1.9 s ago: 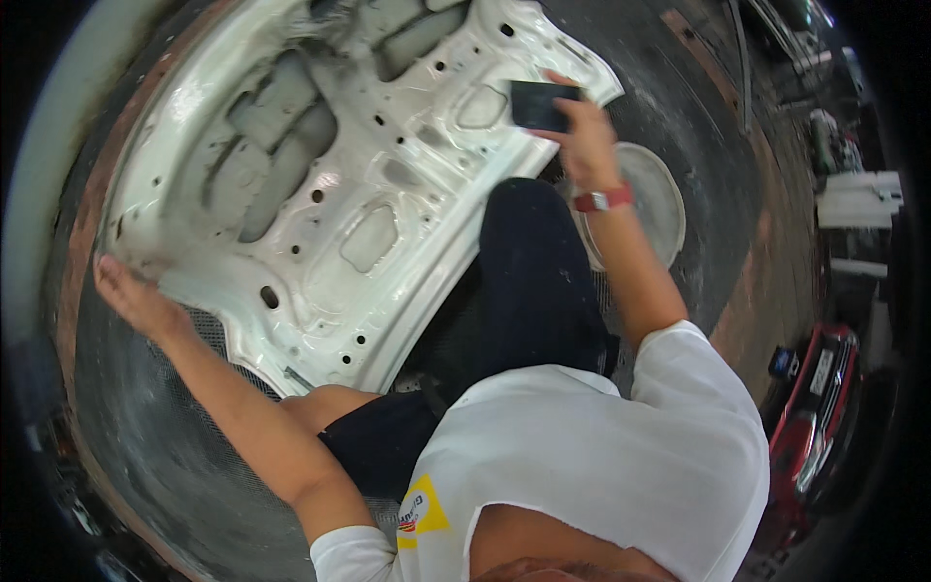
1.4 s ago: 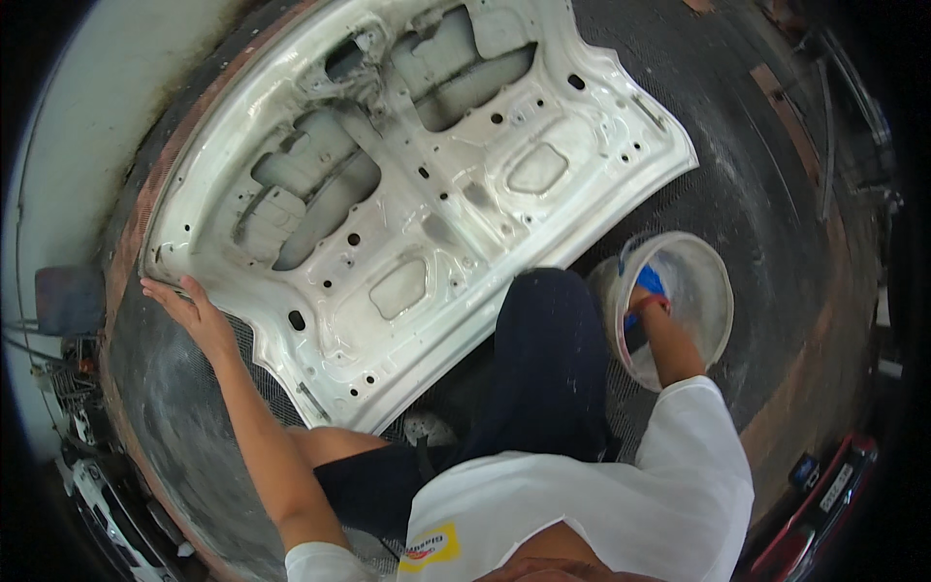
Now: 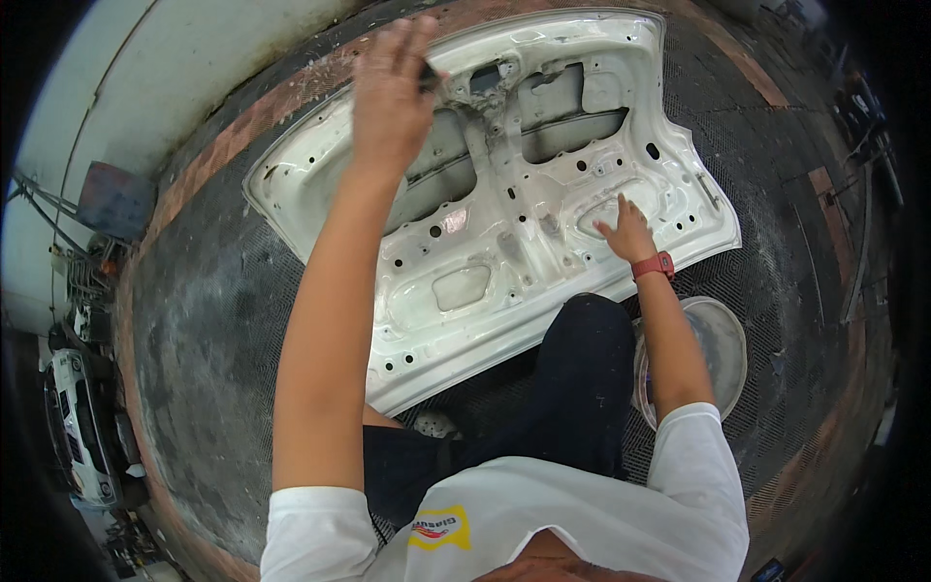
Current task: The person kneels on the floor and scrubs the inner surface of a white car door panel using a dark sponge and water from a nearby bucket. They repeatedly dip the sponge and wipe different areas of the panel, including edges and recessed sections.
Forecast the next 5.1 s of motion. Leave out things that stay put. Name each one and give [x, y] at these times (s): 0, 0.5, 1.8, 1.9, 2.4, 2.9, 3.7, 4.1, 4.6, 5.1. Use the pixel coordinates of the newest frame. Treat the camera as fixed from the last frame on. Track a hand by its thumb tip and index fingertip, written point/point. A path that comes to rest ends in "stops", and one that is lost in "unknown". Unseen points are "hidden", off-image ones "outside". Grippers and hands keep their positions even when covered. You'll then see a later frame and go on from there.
dark sanding sponge: [415, 73] [371, 119] [579, 45] [547, 54] [413, 93] [538, 60] [523, 84] [542, 195] [572, 104] [543, 96]
left hand: [435, 74]/[425, 26] [398, 140]/[391, 85] [572, 80]/[606, 54] [538, 87]/[572, 58] [407, 130]/[444, 86] [525, 87]/[565, 61] [519, 119]/[536, 86] [536, 191]/[535, 179] [258, 177]/[218, 183] [271, 173]/[241, 185]
right hand: [592, 223]/[619, 193] [603, 260]/[638, 220] stops

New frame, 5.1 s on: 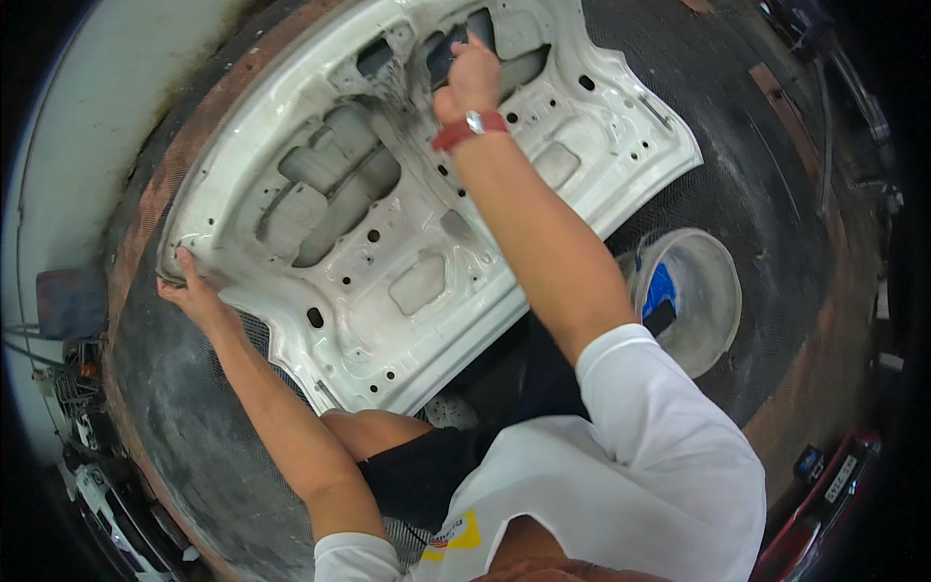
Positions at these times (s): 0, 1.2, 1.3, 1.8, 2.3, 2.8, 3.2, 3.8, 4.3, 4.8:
dark sanding sponge: [448, 55] [657, 308] [689, 267] outside outside [465, 16] [453, 46] [504, 0] [410, 61] [429, 97]
right hand: [458, 41]/[455, 24] [651, 280]/[644, 284] [687, 253]/[679, 255] outside [447, 21]/outside [447, 20]/outside [450, 37]/[462, 18] [501, 9]/outside [383, 84]/[418, 37] [417, 110]/[437, 81]

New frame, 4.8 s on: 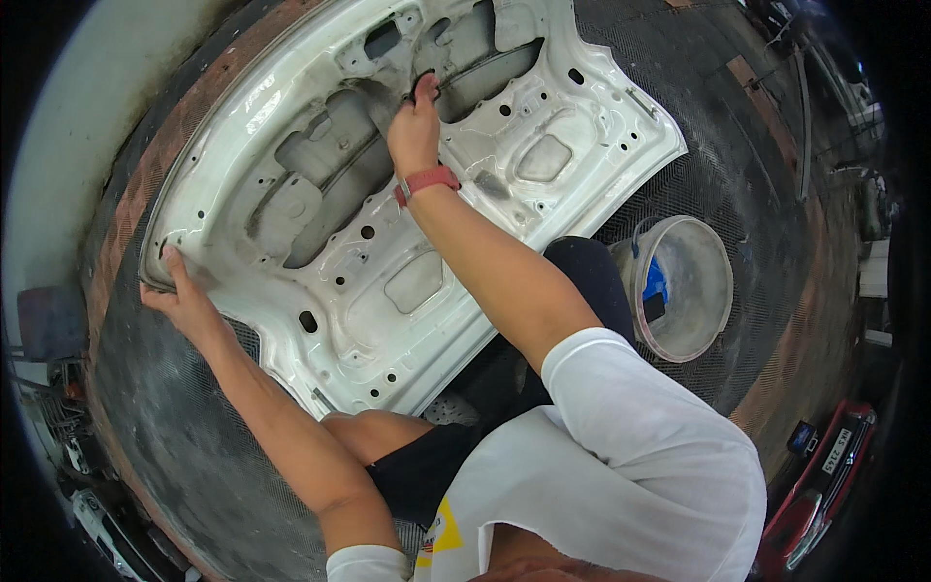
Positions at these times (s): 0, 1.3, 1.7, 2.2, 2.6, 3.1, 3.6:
dark sanding sponge: [420, 90] [403, 119] [422, 137] [409, 138] [420, 117] [456, 168] [672, 272]
left hand: [167, 244]/[148, 266] [175, 242]/[151, 269] [176, 241]/[151, 268] [174, 244]/[151, 269] [173, 242]/[151, 268] [175, 243]/[153, 267] [164, 260]/[135, 290]
right hand: [409, 104]/[428, 75] [380, 156]/[383, 106] [399, 174]/[398, 122] [388, 174]/[398, 123] [386, 133]/[432, 90] [463, 169]/[450, 140] [678, 270]/[672, 255]

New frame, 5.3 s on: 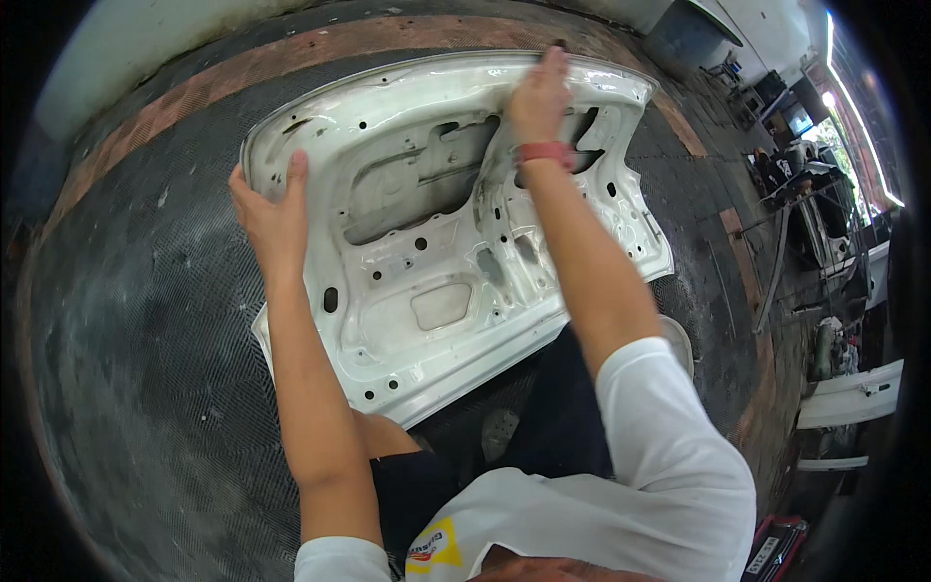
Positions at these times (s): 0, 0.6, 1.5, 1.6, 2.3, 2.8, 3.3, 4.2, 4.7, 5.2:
dark sanding sponge: [553, 61] [622, 76] [481, 60] [428, 67] [343, 107] [275, 142] [277, 127] [521, 59] [651, 87] [331, 114]
left hand: [305, 151]/[245, 164] [287, 153]/[235, 165] [282, 161]/[226, 177] [284, 160]/[229, 176] [273, 158]/[239, 164] [239, 171]/[244, 156] [222, 176]/[254, 152] [221, 179]/[244, 162] [223, 184]/[234, 171] [229, 178]/[240, 164]
right hand: [535, 68]/[556, 47] [594, 76]/[605, 57] [447, 87]/[469, 43] [380, 106]/[403, 52] [360, 130]/[338, 98] [313, 179]/[265, 157] [314, 142]/[265, 113] [508, 73]/[513, 37] [630, 76]/[634, 76] [320, 157]/[310, 111]

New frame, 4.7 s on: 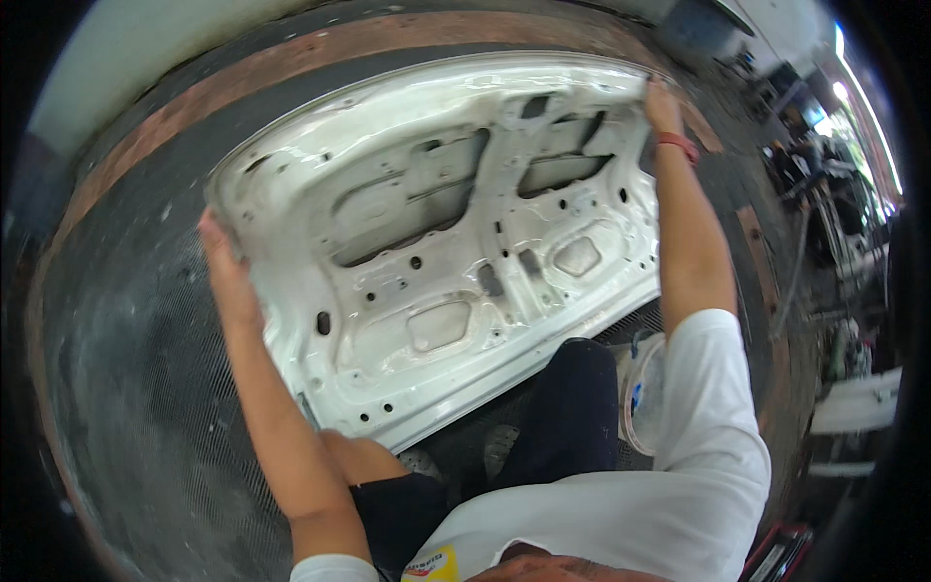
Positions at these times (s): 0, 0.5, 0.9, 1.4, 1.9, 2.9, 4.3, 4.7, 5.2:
dark sanding sponge: [656, 87] [295, 145] [342, 135] [303, 299] [363, 124] [248, 185] [248, 237] [254, 239] [250, 258]
left hand: [193, 227]/[211, 205] [197, 223]/[214, 199] [202, 215]/[226, 188] [263, 282]/[287, 245] [390, 151]/[390, 86] [290, 177]/[238, 153] [294, 231]/[245, 203] [301, 241]/[254, 210] [280, 244]/[235, 237]
right hand: [632, 75]/[638, 75] [288, 193]/[274, 144] [346, 183]/[326, 133] [305, 238]/[297, 232] [415, 75]/[429, 50] [400, 83]/[425, 52] [395, 90]/[423, 52] [394, 89]/[423, 50] [402, 90]/[425, 51]

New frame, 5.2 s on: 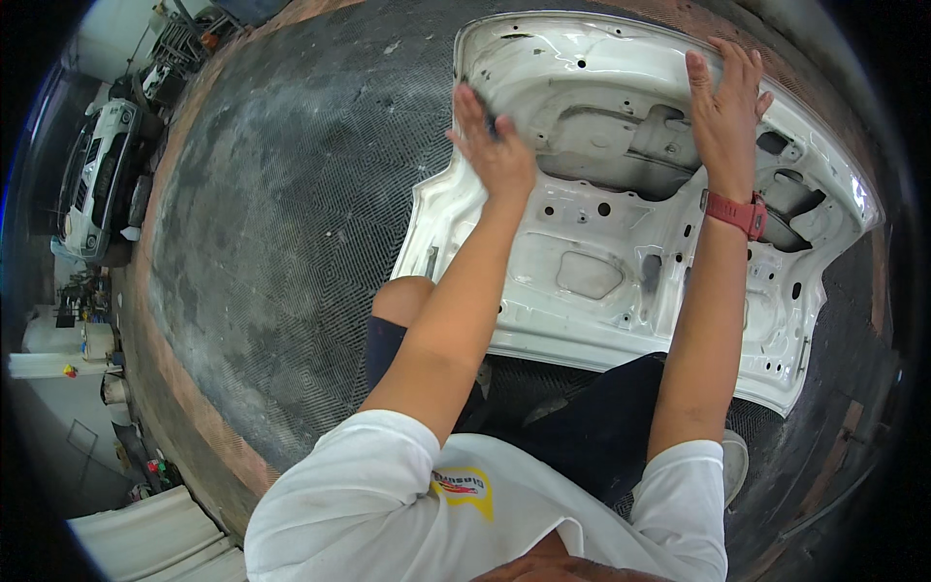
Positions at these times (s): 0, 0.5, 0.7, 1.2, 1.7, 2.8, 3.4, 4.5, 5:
dark sanding sponge: [479, 112] [485, 81] [464, 104] [461, 137] [573, 40] [456, 168] [433, 213] [618, 124] [774, 408]
left hand: [512, 117]/[474, 87] [495, 83]/[471, 66] [489, 103]/[465, 81] [475, 123]/[445, 113] [610, 70]/[586, 12] [479, 153]/[456, 143] [446, 188]/[421, 198] [646, 151]/[625, 88] [552, 192]/[537, 137]

